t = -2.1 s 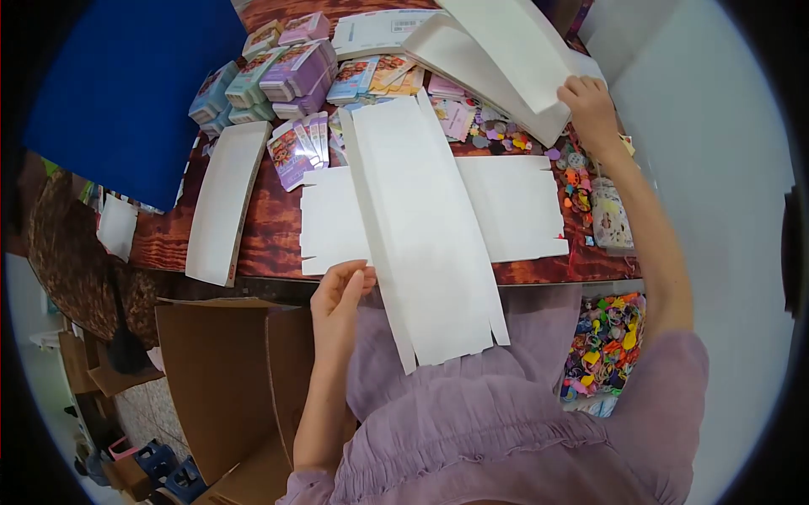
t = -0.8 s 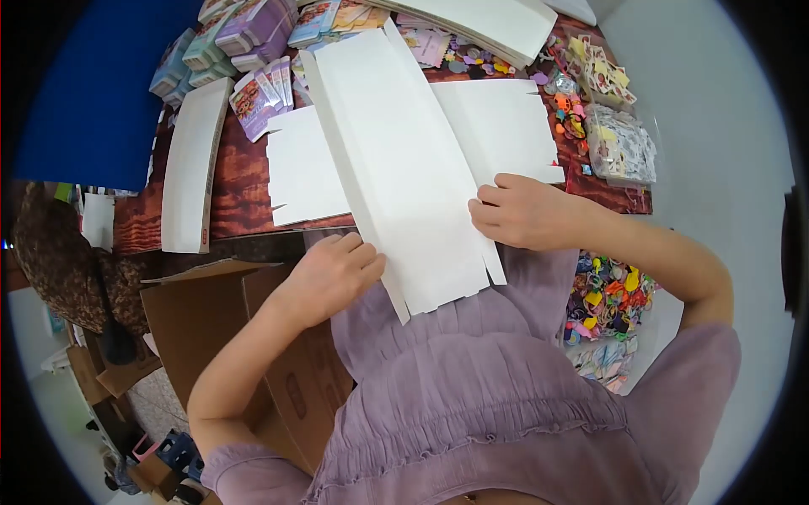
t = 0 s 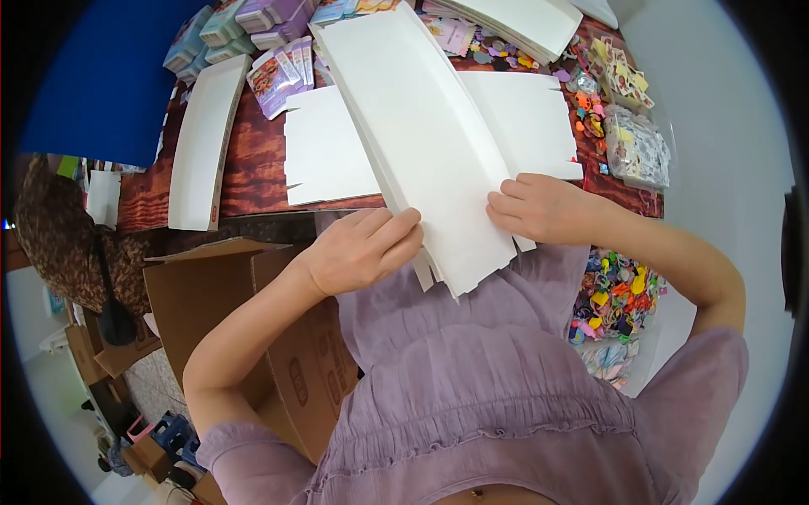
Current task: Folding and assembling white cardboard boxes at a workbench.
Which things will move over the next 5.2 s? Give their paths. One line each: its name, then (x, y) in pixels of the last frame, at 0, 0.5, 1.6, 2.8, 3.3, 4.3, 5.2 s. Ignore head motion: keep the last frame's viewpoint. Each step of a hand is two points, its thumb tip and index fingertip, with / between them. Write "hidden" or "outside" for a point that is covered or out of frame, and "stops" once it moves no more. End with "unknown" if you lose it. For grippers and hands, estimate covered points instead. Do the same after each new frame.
white cardboard box blank: (420, 145) (417, 145) (414, 124) (418, 124) (414, 124) (414, 124) (412, 131)
left hand: (398, 248)/(412, 232) (380, 250)/(401, 234) (418, 219)/(413, 216) (425, 250)/(423, 236) (426, 243)/(426, 232) (425, 243)/(426, 241) (421, 256)/(423, 249)
right hand: (519, 224)/(501, 212) (539, 233)/(529, 223) (503, 203)/(494, 198) (504, 242)/(494, 218) (487, 220)/(485, 209) (459, 231)/(453, 234) (471, 230)/(468, 229)

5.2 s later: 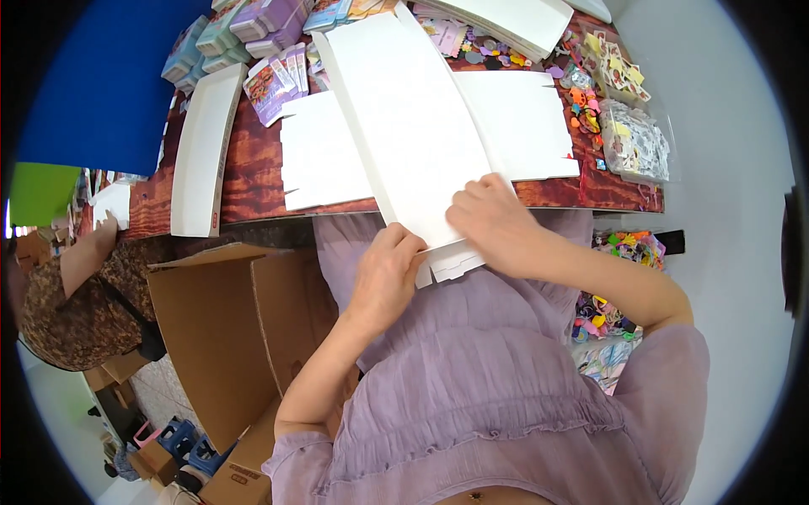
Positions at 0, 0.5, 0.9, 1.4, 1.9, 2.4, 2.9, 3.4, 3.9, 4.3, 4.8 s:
white cardboard box blank: (407, 133) (410, 136) (410, 135) (430, 151) (434, 171) (440, 184) stops
left hand: (419, 257)/(421, 249) (433, 256)/(433, 251) (387, 225)/(342, 181) (368, 135)/(349, 96) (351, 95)/(348, 80) (373, 107)/(381, 98) (352, 85)/(346, 68) (378, 112)/(370, 98) (359, 93)/(360, 78) (359, 95)/(360, 89) (374, 112)/(372, 104)
right hand: (469, 230)/(465, 229) (500, 226)/(495, 232) (488, 246)/(478, 242) (471, 84)/(474, 55) (440, 71)/(431, 50) (424, 78)/(424, 78) (415, 75)/(403, 68) (438, 98)/(419, 65) (445, 76)/(436, 58) (433, 75)/(432, 69) (436, 89)/(446, 83)

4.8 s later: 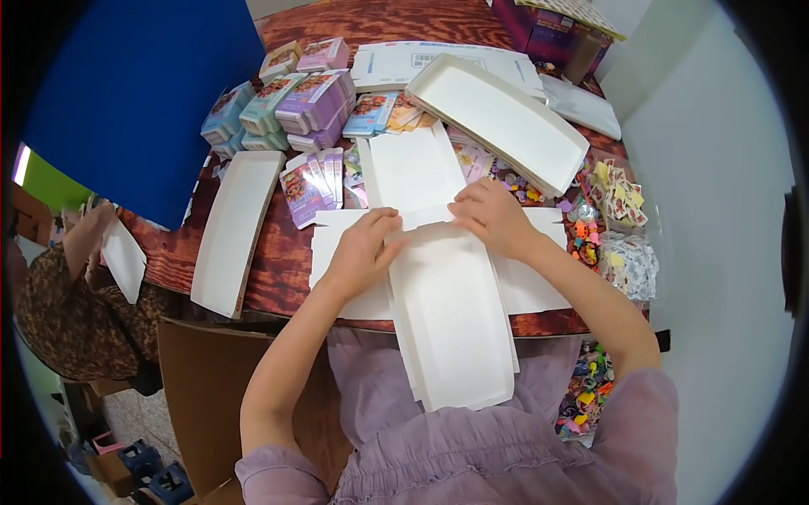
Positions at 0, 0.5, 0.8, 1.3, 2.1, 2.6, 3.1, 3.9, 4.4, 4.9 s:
white cardboard box blank: (451, 309) (450, 308) (450, 309) (449, 308) (445, 314) (446, 312) (442, 303) (492, 83) (490, 109) (504, 115)
white cardboard box blank: (412, 164) (412, 164) (412, 164) (412, 164) (412, 164) (412, 164) (412, 164) (412, 164) (412, 164) (422, 252)
left hand: (398, 237)/(397, 229) (405, 217)/(402, 214) (399, 218)/(404, 213) (400, 218)/(405, 215) (394, 222)/(401, 212) (395, 215)/(393, 215) (382, 208)/(384, 202) (350, 213)/(354, 199) (307, 306)/(311, 286) (392, 328)/(374, 323)
right hand: (456, 222)/(465, 216) (441, 208)/(437, 209) (443, 207)/(435, 206) (440, 213)/(430, 209) (439, 211)/(437, 209) (438, 213)/(432, 208) (438, 205)/(432, 172) (537, 77)/(528, 61) (522, 94)/(515, 82) (510, 156)/(509, 144)

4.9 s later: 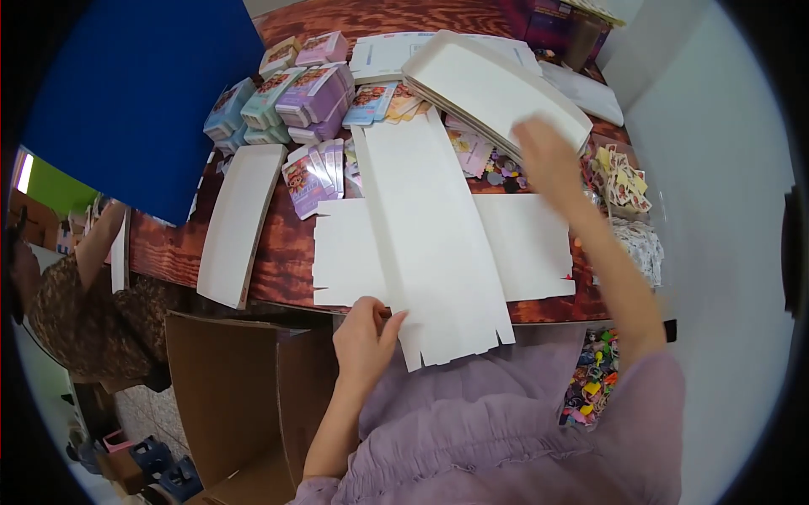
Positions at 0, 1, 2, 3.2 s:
white cardboard box blank: (430, 237) (424, 234) (419, 243) (420, 254)
left hand: (399, 313)/(382, 308) (403, 334)/(389, 298) (410, 338)/(385, 307) (381, 335)/(389, 324)
right hand: (517, 142)/(515, 130) (469, 281)/(488, 245) (465, 314)/(479, 271) (501, 320)/(490, 316)

